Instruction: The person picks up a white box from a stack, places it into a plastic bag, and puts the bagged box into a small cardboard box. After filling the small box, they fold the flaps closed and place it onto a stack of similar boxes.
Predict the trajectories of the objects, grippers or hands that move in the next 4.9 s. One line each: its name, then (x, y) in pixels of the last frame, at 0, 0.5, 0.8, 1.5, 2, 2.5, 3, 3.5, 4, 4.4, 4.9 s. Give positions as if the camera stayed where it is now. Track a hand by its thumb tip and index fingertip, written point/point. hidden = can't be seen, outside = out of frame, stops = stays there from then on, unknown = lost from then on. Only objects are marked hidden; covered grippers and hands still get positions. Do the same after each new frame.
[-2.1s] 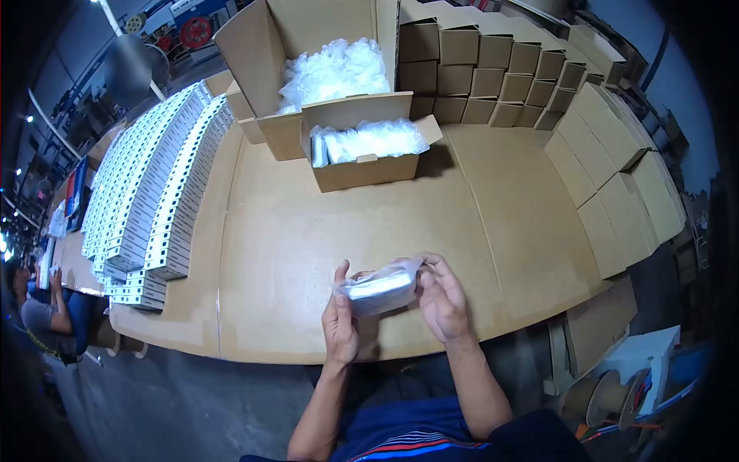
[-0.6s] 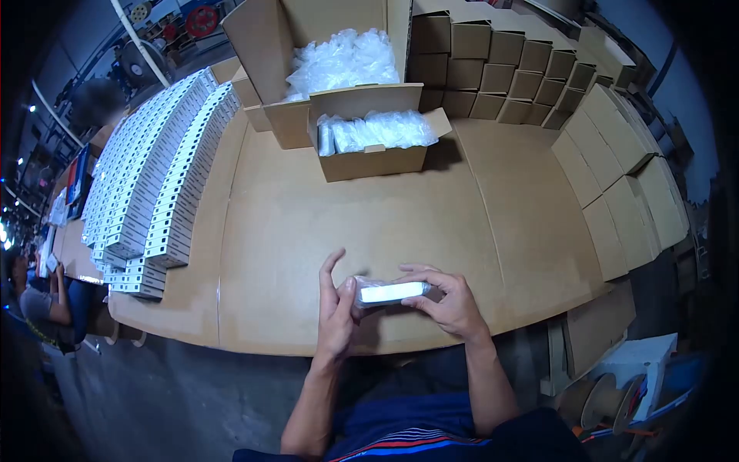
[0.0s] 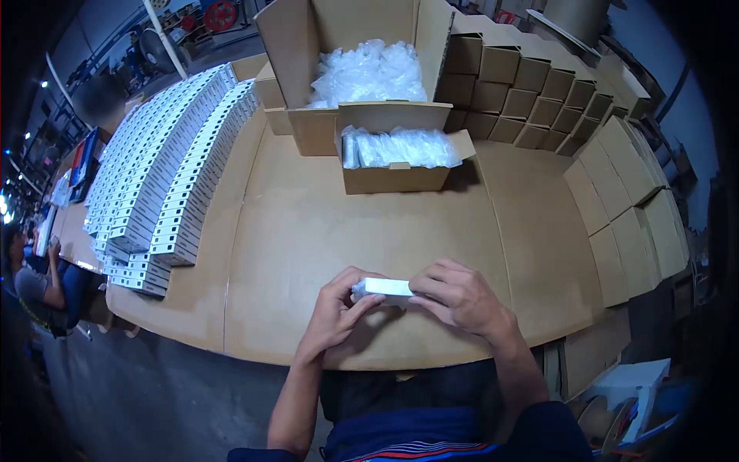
white box in clear plastic bag: (387, 290) (371, 141) (353, 136) (352, 151) hidden hidden hidden hidden hidden hidden hidden
small cardboard box with flaps: (397, 157) (397, 157) (396, 149) (391, 143) (404, 153) (441, 204) (460, 242) (456, 246) (457, 254) (464, 253) (467, 252)
left hand: (379, 297)/(381, 282) (347, 210)/(321, 169) (367, 190)/(336, 140) (369, 176)/(345, 135) (380, 176)/(356, 138) (410, 231)/(378, 173) (442, 273)/(404, 211) (445, 262)/(395, 206) (426, 263)/(395, 232) (419, 267)/(400, 244) (434, 293)/(442, 271)
right hand: (418, 303)/(418, 289) (386, 162)/(393, 145) (358, 156)/(361, 133) (339, 178)/(358, 149) (448, 183)/(459, 167) (457, 243)/(477, 203) (464, 281)/(497, 227) (459, 276)/(496, 230) (462, 270)/(494, 244) (456, 291)/(468, 279) (457, 295)/(464, 288)

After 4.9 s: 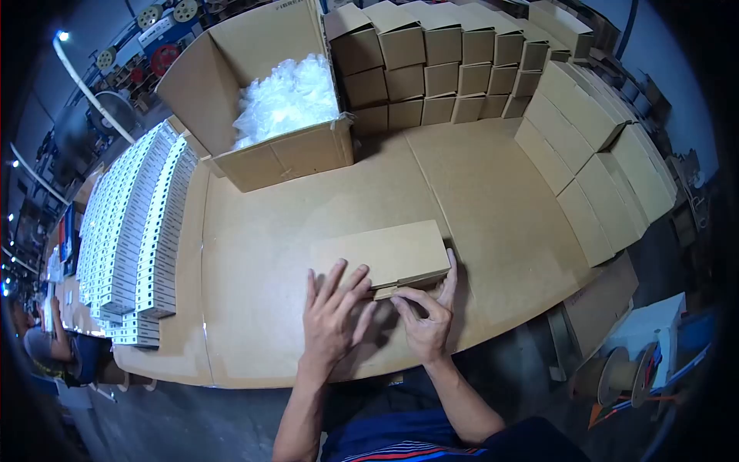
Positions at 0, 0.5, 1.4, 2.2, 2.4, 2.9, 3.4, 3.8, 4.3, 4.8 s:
small cardboard box with flaps: (382, 259) (379, 256) (374, 251) (378, 249) (371, 249) (374, 247) (375, 248) (454, 254) (641, 207) (633, 182)
left hand: (367, 303)/(367, 282) (370, 292)/(370, 280) (367, 285)/(362, 285) (369, 281)/(346, 255) (373, 279)/(350, 258) (362, 280)/(350, 269) (350, 271)/(319, 237) (401, 273)/(391, 232) (620, 180)/(629, 145) (622, 168)/(632, 128)
right hand: (394, 300)/(397, 293) (426, 291)/(422, 264) (393, 278)/(400, 281) (398, 276)/(418, 244) (394, 275)/(416, 242) (407, 267)/(424, 234) (411, 271)/(420, 235) (484, 299)/(522, 247) (650, 248)/(679, 238) (650, 217)/(670, 218)

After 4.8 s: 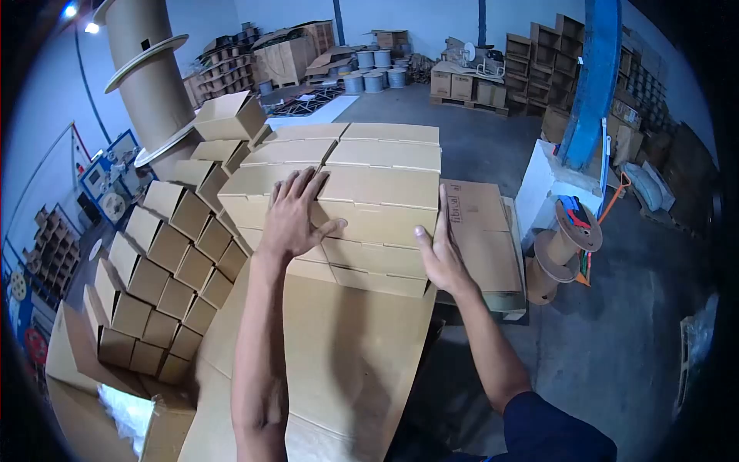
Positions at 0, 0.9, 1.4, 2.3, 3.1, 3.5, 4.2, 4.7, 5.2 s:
small cardboard box with flaps: (230, 118) (230, 118) (230, 118) (225, 119) (228, 120) (220, 107) (231, 353) (264, 453) outside
left hand: (345, 225)/(322, 170) (354, 233)/(330, 167) (338, 220)/(322, 178) (226, 167)/(231, 142) (236, 177)/(235, 157) (195, 149)/(188, 140) (261, 419)/(202, 381) outside outside
right hand: (418, 226)/(446, 188) (433, 126)/(431, 124) (429, 135)/(432, 131) (240, 128)/(245, 108) (237, 129)/(248, 99) (219, 132)/(248, 89) (271, 427)/(251, 393) outside/(288, 435) outside/(263, 422)

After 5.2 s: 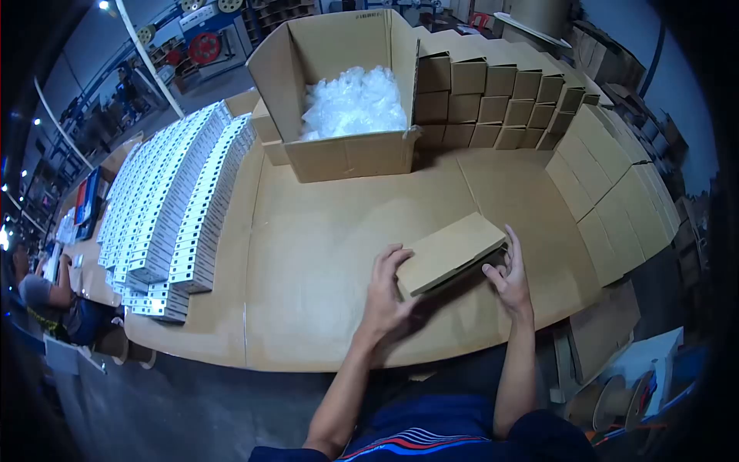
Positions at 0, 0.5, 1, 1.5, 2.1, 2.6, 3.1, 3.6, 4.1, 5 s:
small cardboard box with flaps: (453, 256) (405, 282) (403, 282) (396, 217) (391, 178) (391, 172) stops
small white product box: hidden hidden hidden hidden hidden hidden (175, 281) (172, 288) (194, 292) (363, 61)
left hand: (423, 289)/(409, 254) (348, 255)/(338, 242) (324, 296)/(327, 269) (336, 221)/(339, 216) (352, 185)/(334, 178) (393, 199)/(394, 183) (224, 291)/(212, 277) (188, 298)/(177, 283) (205, 316)/(192, 302) (317, 105)/(312, 105)
right hand: (485, 267)/(508, 226) (440, 300)/(462, 250) (479, 274)/(475, 251) (450, 210)/(449, 193) (436, 163)/(436, 155) (437, 158)/(439, 157) (272, 250)/(256, 229) (208, 273)/(188, 266) (218, 280)/(205, 256) (362, 79)/(353, 73)

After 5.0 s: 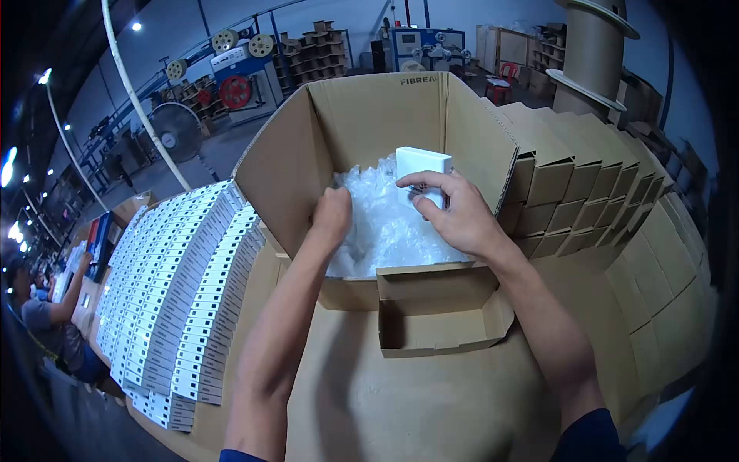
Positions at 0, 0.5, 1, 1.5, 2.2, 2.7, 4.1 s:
small white product box: (423, 173) (419, 164) (451, 390) outside outside outside (478, 461)
clear plastic bag: hidden (362, 198) (416, 418) outside outside outside outside
left hand: (348, 207)/(341, 205) (346, 178)/(342, 172) (378, 415)/(370, 395) outside outside outside outside/(415, 461)
right hand: (419, 202)/(404, 187) (385, 205)/(399, 169) (426, 418)/(438, 403) outside/(465, 461) outside outside outside/(468, 459)

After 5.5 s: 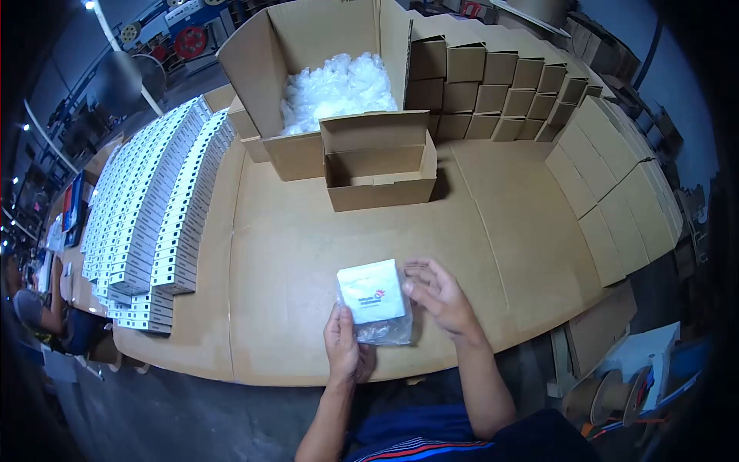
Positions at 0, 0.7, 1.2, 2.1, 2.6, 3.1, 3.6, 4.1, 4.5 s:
small white product box: (372, 292) (384, 299) (386, 304) (380, 311) (390, 179) (412, 157) (417, 162) (385, 170) (385, 170)
clear plastic bag: (376, 307) (384, 294) (386, 300) (380, 313) (388, 174) (412, 154) (416, 159) (384, 168) (384, 168)
left hand: (341, 307)/(357, 295) (347, 307)/(350, 282) (361, 301)/(373, 297) (373, 320)/(373, 306) (361, 250)/(339, 210) (363, 220)/(341, 182) (359, 224)/(340, 181) (227, 285)/(197, 262) (178, 300)/(160, 282)
right hand: (406, 280)/(404, 269) (398, 300)/(404, 274) (408, 291)/(401, 292) (403, 318)/(396, 296) (413, 200)/(426, 198) (419, 164)/(424, 153) (425, 169)/(428, 165) (271, 232)/(257, 208) (194, 273)/(169, 266)

